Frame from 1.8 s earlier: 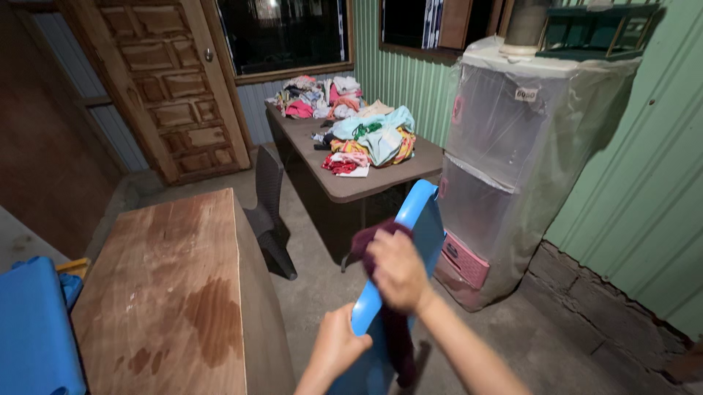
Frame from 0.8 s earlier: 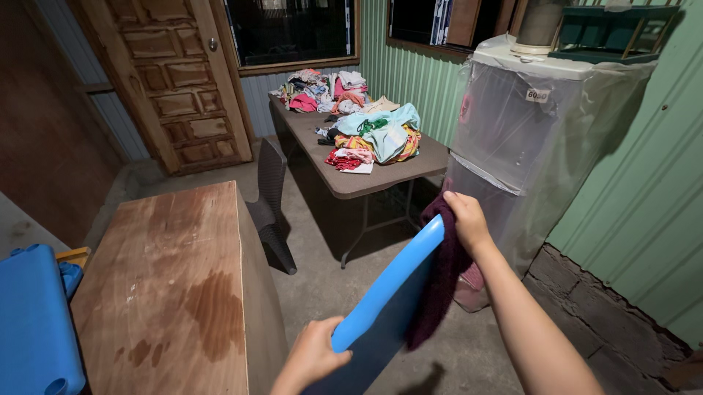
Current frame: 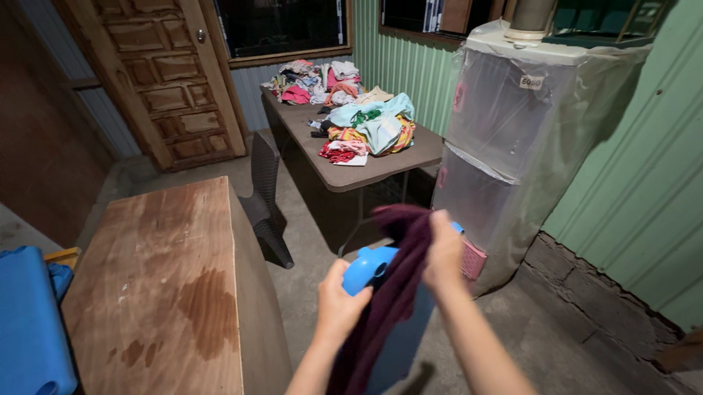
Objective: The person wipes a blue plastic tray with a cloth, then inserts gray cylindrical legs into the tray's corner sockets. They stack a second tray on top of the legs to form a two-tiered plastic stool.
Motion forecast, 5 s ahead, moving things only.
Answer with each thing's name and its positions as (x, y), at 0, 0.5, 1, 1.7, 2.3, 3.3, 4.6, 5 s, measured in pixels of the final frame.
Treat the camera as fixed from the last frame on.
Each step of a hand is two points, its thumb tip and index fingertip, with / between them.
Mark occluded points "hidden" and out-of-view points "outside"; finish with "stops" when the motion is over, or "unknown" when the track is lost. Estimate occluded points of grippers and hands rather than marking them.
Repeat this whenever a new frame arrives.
large blue plastic tray: (401, 318) (379, 315) (399, 294) (375, 300) (397, 285) (374, 303) (370, 296) (399, 270)
maroon cloth: (393, 280) (379, 254) (370, 278) (446, 261) (387, 296) (407, 305) (452, 283) (459, 266)
left hand: (368, 287)/(354, 278) (350, 294)/(342, 284) (338, 298)/(328, 288) (318, 312)/(308, 291) (343, 304)/(335, 271) (334, 322)/(331, 295) (306, 337)/(301, 303) (335, 307)/(328, 290)
right hand: (440, 207)/(426, 212) (378, 259)/(378, 253) (359, 268)/(355, 252) (466, 192)/(446, 196) (384, 223)/(380, 236) (426, 230)/(415, 225) (497, 201)/(499, 193) (441, 234)/(426, 221)

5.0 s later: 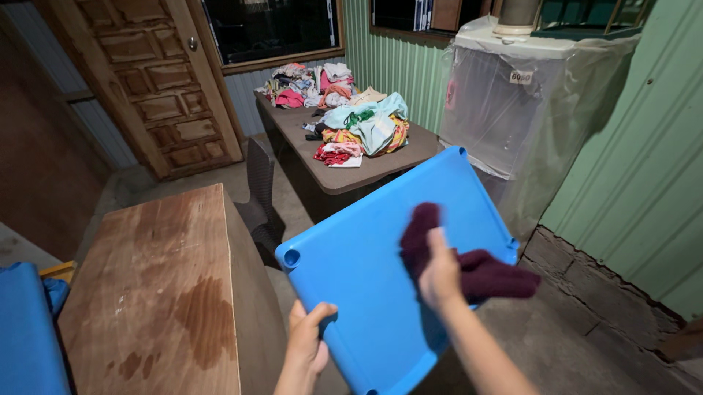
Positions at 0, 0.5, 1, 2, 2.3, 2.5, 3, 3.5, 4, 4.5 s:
large blue plastic tray: (395, 269) (402, 275) (346, 296) (370, 268) (355, 267) (375, 262) (380, 271) (390, 274) (396, 271) (375, 286)
maroon cloth: (456, 263) (380, 292) (404, 212) (328, 273) (428, 246) (445, 255) (473, 239) (463, 216) (334, 262) (359, 187)
left hand: (331, 307)/(325, 291) (334, 312)/(330, 295) (304, 325)/(303, 311) (323, 326)/(314, 308) (316, 337)/(315, 305) (327, 339)/(332, 309) (233, 303)/(297, 292) (332, 291)/(323, 263) (349, 324)/(346, 284) (333, 341)/(335, 296)
right hand: (437, 232)/(422, 219) (359, 309)/(349, 290) (448, 150)/(427, 143) (326, 296)/(323, 275) (425, 225)/(432, 224) (446, 240)/(451, 243) (478, 227)/(486, 222) (466, 203)/(469, 190) (355, 261)/(344, 234) (367, 193)/(361, 171)

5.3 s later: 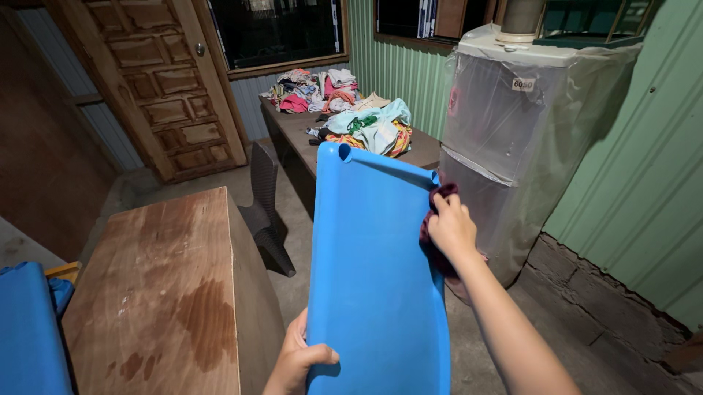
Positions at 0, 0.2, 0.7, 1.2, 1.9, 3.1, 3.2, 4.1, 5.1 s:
large blue plastic tray: (376, 280) (350, 274) (292, 305) (186, 328) (41, 382) outside outside (141, 276) (173, 259)
maroon cloth: (437, 225) (418, 293) (358, 325) (266, 283) (108, 203) (67, 262) (64, 267) stops
blue plastic tray: (27, 332) (27, 332) (27, 332) (27, 332) (27, 332) (27, 332) (27, 332) outside outside
left hand: (329, 352)/(337, 306) (315, 335)/(315, 298) (270, 358)/(260, 323) (167, 374)/(146, 356) outside outside outside (40, 386)/(20, 386) outside
right hand: (435, 217)/(432, 199) (416, 262)/(411, 251) (371, 280)/(350, 266) (286, 240)/(273, 232) (116, 173)/(126, 158) (139, 230)/(139, 243) (138, 242)/(136, 258) (206, 243)/(202, 247) (230, 237)/(235, 240)

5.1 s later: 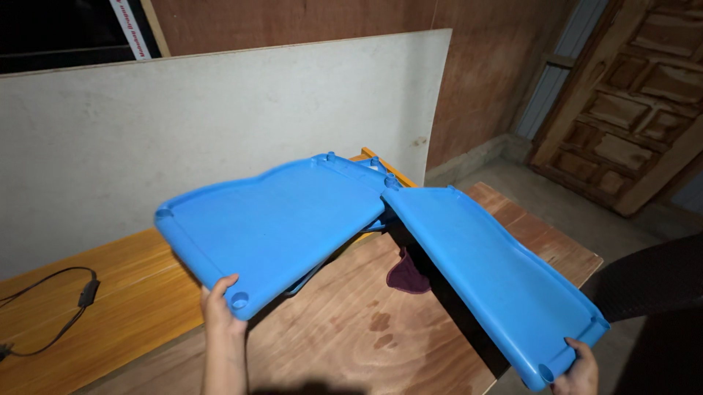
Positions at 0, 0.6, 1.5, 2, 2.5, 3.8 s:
large blue plastic tray: (494, 280) (422, 267) (312, 284) stops
blue plastic tray: (269, 228) (201, 227) hidden hidden (213, 258) (242, 280)
blue plastic tray: (357, 181) (357, 181) (357, 181) (345, 171) (403, 100) (423, 273)
left hand: (234, 279)/(221, 262) (161, 323)/(157, 300) unknown
right hand: (570, 337)/(564, 336) (514, 311)/(514, 290) (370, 224)/(370, 230) (361, 203)/(362, 201) (443, 161)/(446, 143) (397, 234)/(397, 231)

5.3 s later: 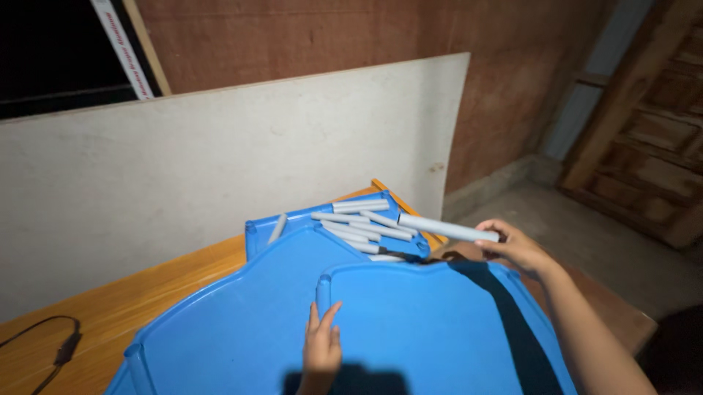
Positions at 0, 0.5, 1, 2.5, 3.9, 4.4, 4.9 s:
blue plastic tray: (434, 335) (441, 359) (448, 375) (441, 369) (441, 391) (371, 304) (360, 340)
gray plastic tube leg: (448, 229) (525, 340) outside outside outside outside (497, 388)
left hand: (335, 327)/(338, 302) (373, 355)/(366, 323) outside/(353, 359) outside/(343, 353) outside/(398, 394) (325, 365)/(322, 325) outside/(303, 367)
right hand: (476, 244)/(476, 234) (581, 334)/(566, 324) outside/(469, 394) outside outside (530, 390)/(543, 370) (478, 328)/(488, 318)

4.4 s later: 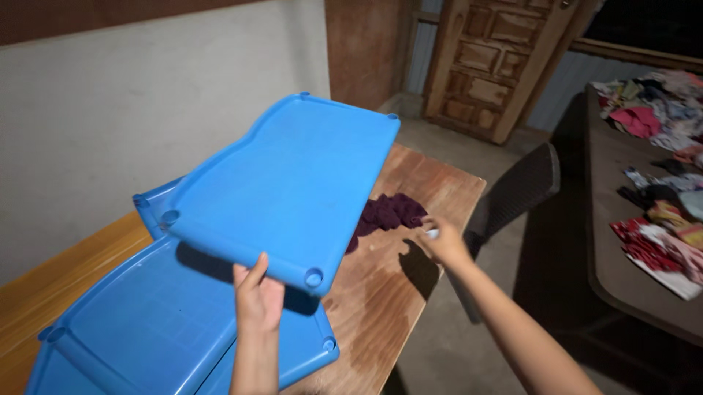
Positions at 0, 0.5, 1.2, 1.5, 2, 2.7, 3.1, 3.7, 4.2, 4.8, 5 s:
maroon cloth: (384, 215) (383, 211) (235, 211) (34, 379) outside hidden hidden hidden hidden hidden hidden
blue plastic tray: (288, 189) (289, 220) (351, 259) (323, 267) (298, 259) (400, 209) (392, 225) (397, 220) stops
gray plastic tube leg: (433, 234) (395, 232) (319, 227) (169, 343) (292, 235) (453, 240) (443, 246) (421, 271) stops
left hand: (265, 256)/(253, 232) (261, 292)/(246, 273) (297, 299)/(290, 278) (271, 318)/(261, 300) (300, 302)/(291, 284) (380, 260)/(371, 245) (366, 284)/(358, 271) (387, 309)/(394, 288) (396, 309)/(402, 296) (398, 312)/(397, 295) (398, 312)/(396, 295)
right hand: (419, 234)/(425, 219) (382, 218)/(388, 209) (254, 163)/(249, 156) (19, 309)/(31, 293) (265, 235)/(263, 214) (448, 215)/(454, 202) (438, 215)/(443, 202) (418, 249)/(427, 238) (407, 255)/(415, 244) (415, 253)/(424, 243) (414, 255)/(423, 245)

